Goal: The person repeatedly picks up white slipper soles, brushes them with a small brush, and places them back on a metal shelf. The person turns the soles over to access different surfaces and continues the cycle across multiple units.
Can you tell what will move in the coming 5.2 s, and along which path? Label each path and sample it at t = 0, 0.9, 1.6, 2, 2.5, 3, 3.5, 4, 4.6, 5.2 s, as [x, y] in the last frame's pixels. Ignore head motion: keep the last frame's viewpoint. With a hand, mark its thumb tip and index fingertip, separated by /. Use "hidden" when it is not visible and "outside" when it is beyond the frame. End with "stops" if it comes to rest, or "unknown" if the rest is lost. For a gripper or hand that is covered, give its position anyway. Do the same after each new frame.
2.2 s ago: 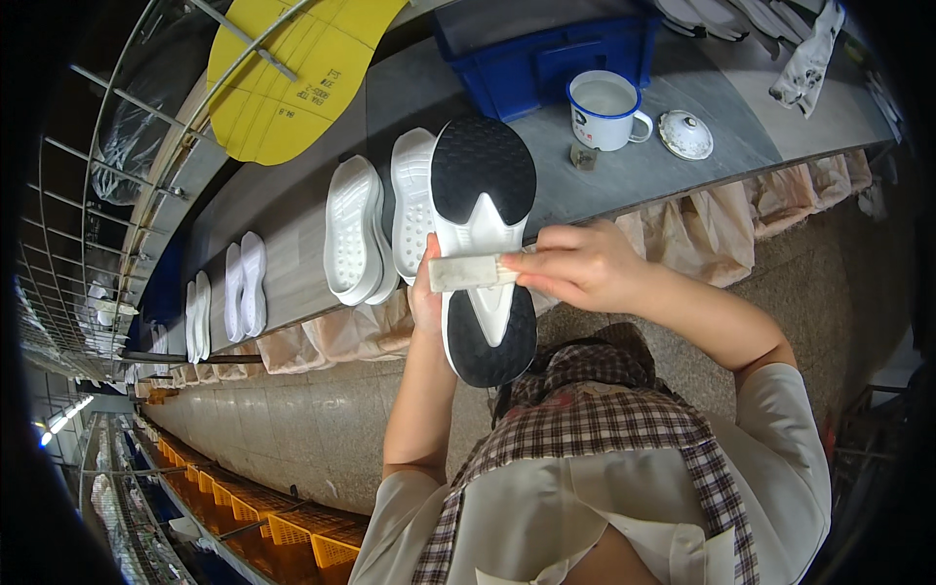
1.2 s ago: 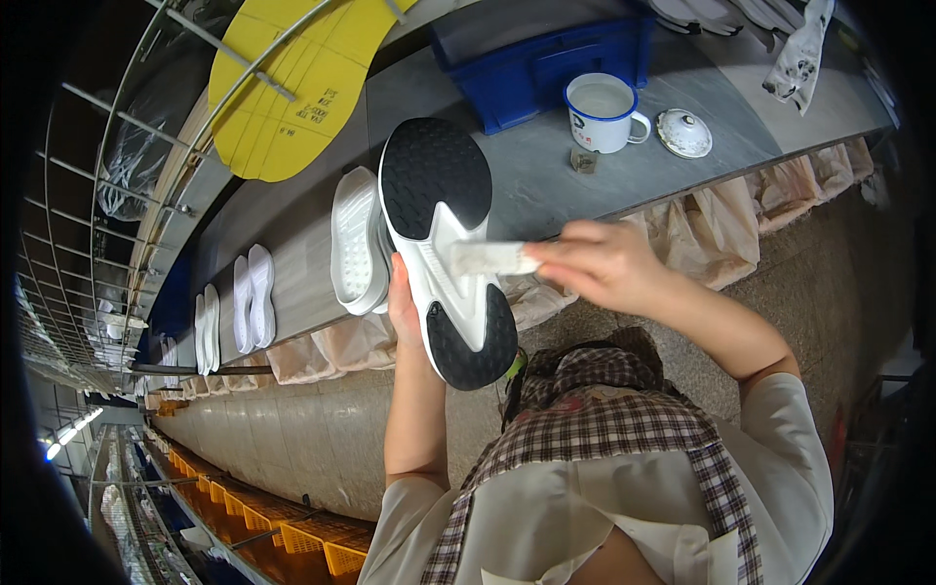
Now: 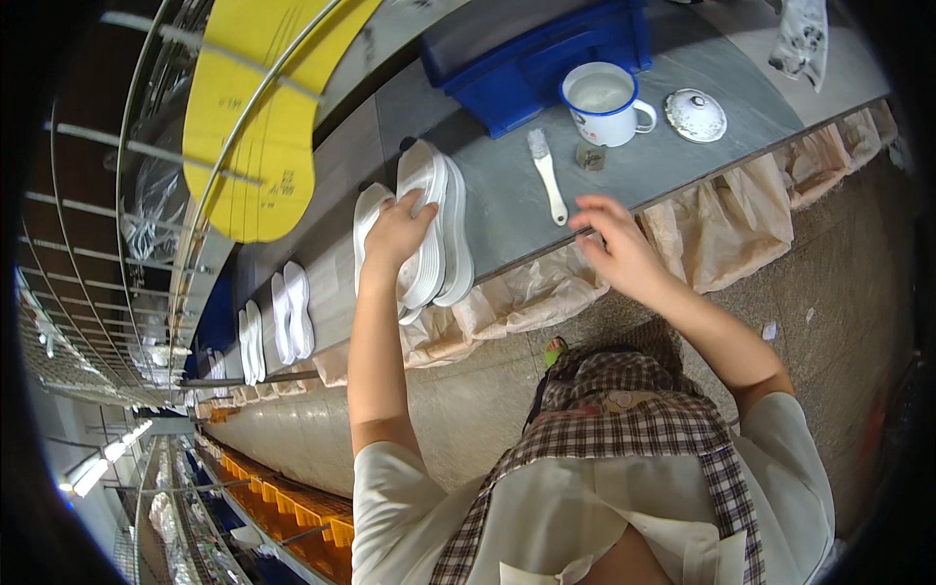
white sole with black tread: [421, 222] [447, 218] stops
white sole with black tread: hidden outside outside outside [774, 5] hidden hidden hidden hidden hidden
left hand: [433, 209]/[415, 193] [657, 252]/[640, 260] [756, 28]/[730, 11] outside [763, 38]/[760, 37] unknown
right hand: [585, 242]/[579, 226] [686, 359]/[686, 350] [846, 337]/[843, 334] [865, 266]/[862, 262] [878, 177]/[873, 168] unknown

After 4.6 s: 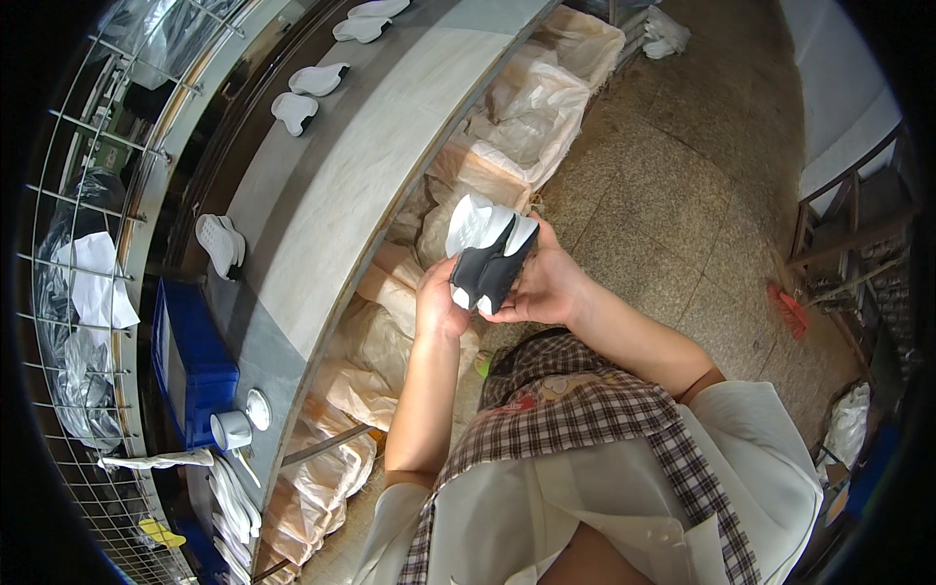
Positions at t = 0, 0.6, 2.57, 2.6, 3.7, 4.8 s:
white sole with black tread: [506, 257] [476, 233] [464, 263] [462, 265] [441, 239] [397, 277]
white sole with black tread: [474, 252] [435, 247] [398, 306] [398, 308] [410, 269] hidden
left hand: [459, 254]/[471, 249] [429, 240]/[424, 208] [446, 261]/[422, 219] [436, 258]/[430, 224] [441, 266]/[389, 224] [343, 303]/[393, 222]
right hand: [534, 212]/[488, 245] [497, 239]/[459, 211] [495, 257]/[463, 214] [500, 252]/[462, 215] [501, 321]/[475, 255] [489, 279]/[443, 259]

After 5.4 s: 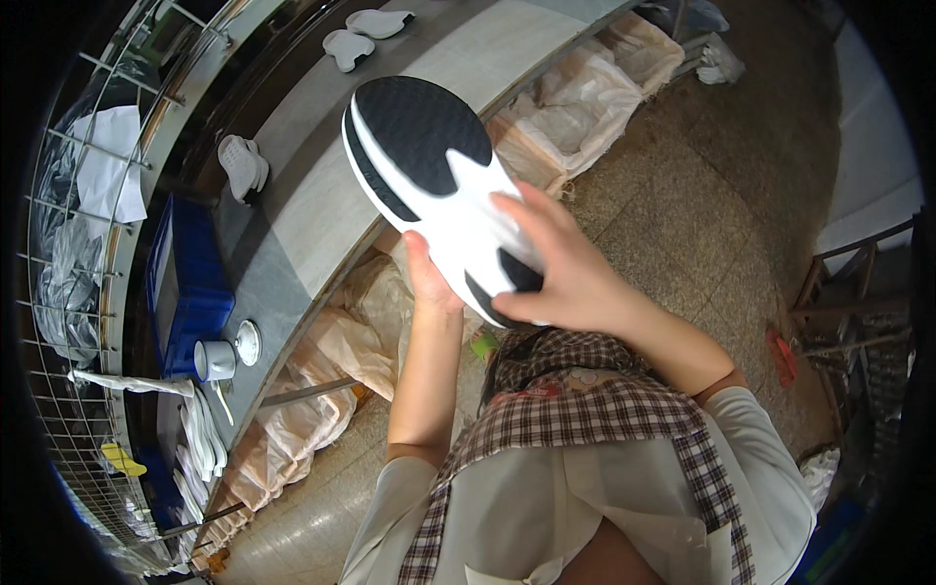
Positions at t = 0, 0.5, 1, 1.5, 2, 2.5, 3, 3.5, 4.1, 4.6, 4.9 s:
small white brush: [222, 401] [222, 401] [222, 401] [222, 401] [222, 401] [222, 401] [202, 400] [197, 349] [228, 485] [234, 496] [246, 503]
white sole with black tread: [456, 197] [524, 147] [451, 147] [509, 160] [315, 299] [268, 501] [260, 497] [238, 480] [242, 473] [254, 474] [256, 481]
white sole with black tread: [402, 219] [381, 238] [333, 238] [321, 215] [299, 219] stops
left hand: [399, 234]/[454, 181] [319, 262]/[387, 181] [295, 253]/[326, 202] [335, 195]/[317, 202] [366, 312]/[357, 258] [268, 526]/[256, 501] [262, 520]/[251, 496] [235, 508]/[219, 479] [230, 496]/[224, 468] [235, 479]/[238, 456] [238, 479]/[240, 459]
right hand: [499, 299]/[498, 197] [663, 182]/[584, 149] [607, 181]/[532, 160] [626, 207]/[560, 192] [424, 340]/[390, 273] [238, 419]/[231, 413] [218, 396]/[214, 394] [200, 336]/[203, 330] [229, 463]/[228, 465] [232, 470]/[229, 477] [243, 474]/[240, 483]

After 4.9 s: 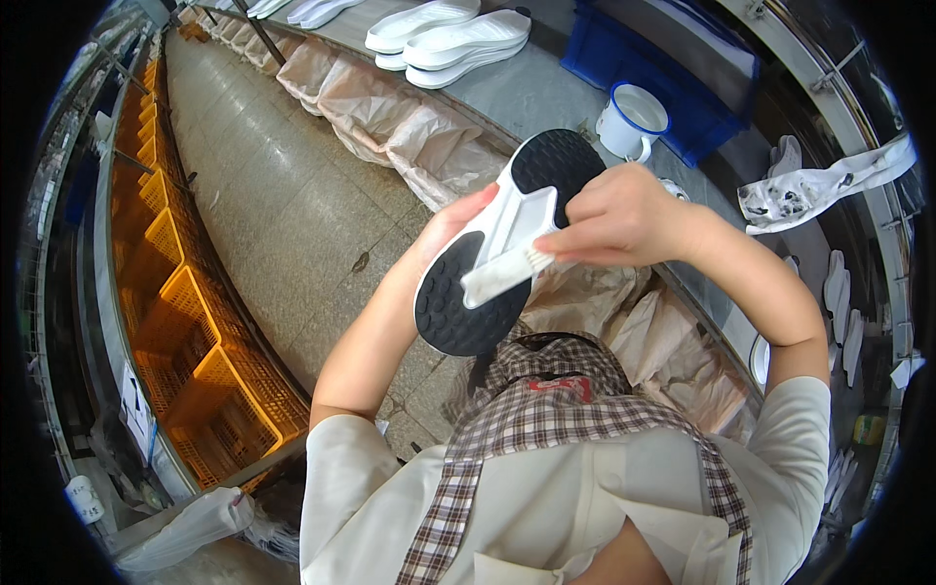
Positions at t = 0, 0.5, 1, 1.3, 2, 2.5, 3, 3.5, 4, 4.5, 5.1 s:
small white brush: [507, 271] [511, 253] [582, 145] [564, 123] stops
white sole with black tread: [506, 238] [492, 236] [427, 187] [442, 172] [625, 208] [804, 324] [791, 319] stops
white sole with black tread: [778, 159] [778, 159] [778, 159] [778, 159] [778, 159] [778, 159] [774, 185] [767, 220] [751, 270] [531, 198] [517, 236]
white sole with black tread: [788, 155] [788, 155] [788, 155] [788, 155] [788, 155] [788, 155] [788, 179] [785, 213] [776, 264] [498, 215] [483, 245]
left hand: [489, 184]/[539, 200] [463, 180]/[514, 192] [370, 163]/[444, 139] [388, 150]/[463, 128] [638, 204]/[631, 189] [698, 316]/[706, 297] [662, 299]/[666, 293] [601, 297]/[587, 256] [619, 324]/[629, 292] [473, 206]/[499, 193] [484, 235]/[509, 217]
right hand: [567, 259]/[546, 249] [565, 235]/[545, 224] [578, 152]/[572, 147] [568, 152]/[582, 131] [631, 315]/[675, 291] [792, 377]/[787, 371] [811, 340]/[811, 343] [782, 203]/[775, 203] [800, 372]/[784, 332] [592, 265]/[588, 203] [530, 210]/[512, 169]

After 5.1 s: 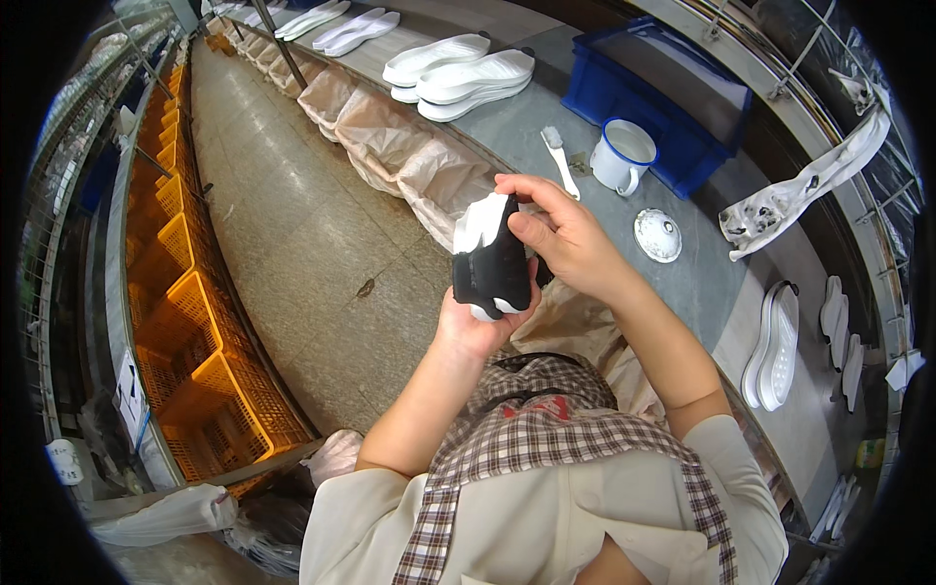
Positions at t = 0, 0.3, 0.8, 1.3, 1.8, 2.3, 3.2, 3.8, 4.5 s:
white sole with black tread: [507, 256] [511, 254] [513, 237] [509, 176] [536, 172] [546, 190] [540, 223] [532, 201] [492, 203]
white sole with black tread: [474, 260] [472, 259] [480, 244] [464, 199] [478, 195] [500, 235] [497, 241] [497, 219] [451, 222]
left hand: [477, 254]/[501, 238] [470, 244]/[501, 234] [463, 236]/[501, 224] [441, 213]/[476, 187] [479, 232]/[492, 194] [486, 260]/[487, 203] [501, 209]/[527, 209] [505, 220]/[491, 184] [457, 224]/[494, 204]
right hand: [512, 223]/[501, 191] [526, 228]/[514, 187] [556, 236]/[535, 213] [547, 269]/[539, 198] [562, 276]/[557, 205] [541, 306]/[537, 226] [570, 243]/[542, 192] [565, 277]/[551, 223] [539, 309]/[537, 245]

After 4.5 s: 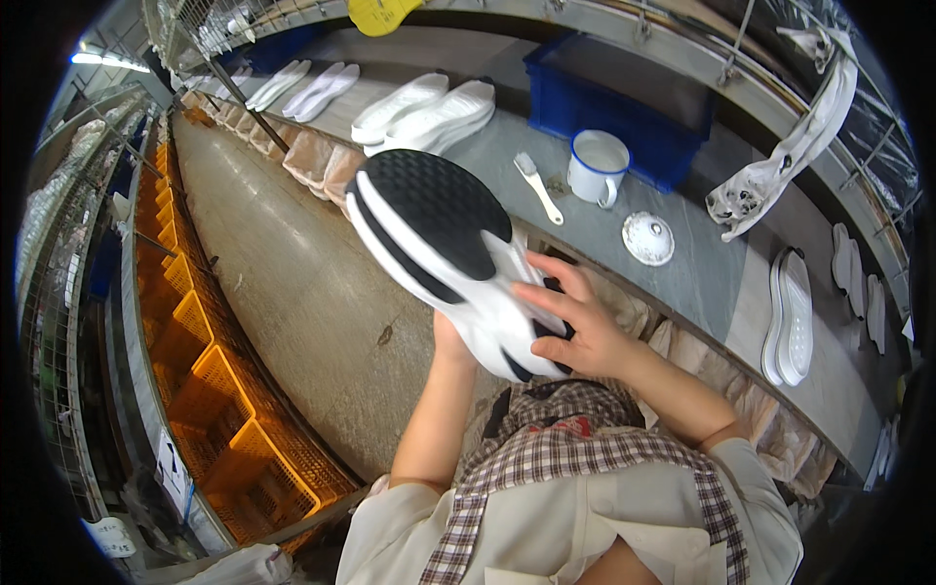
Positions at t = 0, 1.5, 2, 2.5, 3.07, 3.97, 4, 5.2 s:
white sole with black tread: [468, 256] [633, 224] [747, 298] [748, 298] [743, 302] [743, 302] [743, 302] hidden
white sole with black tread: [431, 285] [467, 274] [562, 250] [655, 286] [757, 287] [759, 296] [759, 296] hidden
left hand: [443, 279]/[476, 250] [440, 241]/[481, 204] [532, 204]/[587, 187] [643, 245]/[664, 258] [743, 271]/[736, 244] [719, 297]/[727, 267] [719, 299]/[726, 268] [700, 453]/[695, 433]
right hand: [532, 348]/[518, 289] [718, 292]/[664, 265] [769, 346]/[750, 317] [748, 350]/[731, 344] [714, 409]/[721, 397] [822, 401]/[827, 396] [828, 388]/[834, 383] [832, 302]/[832, 302]

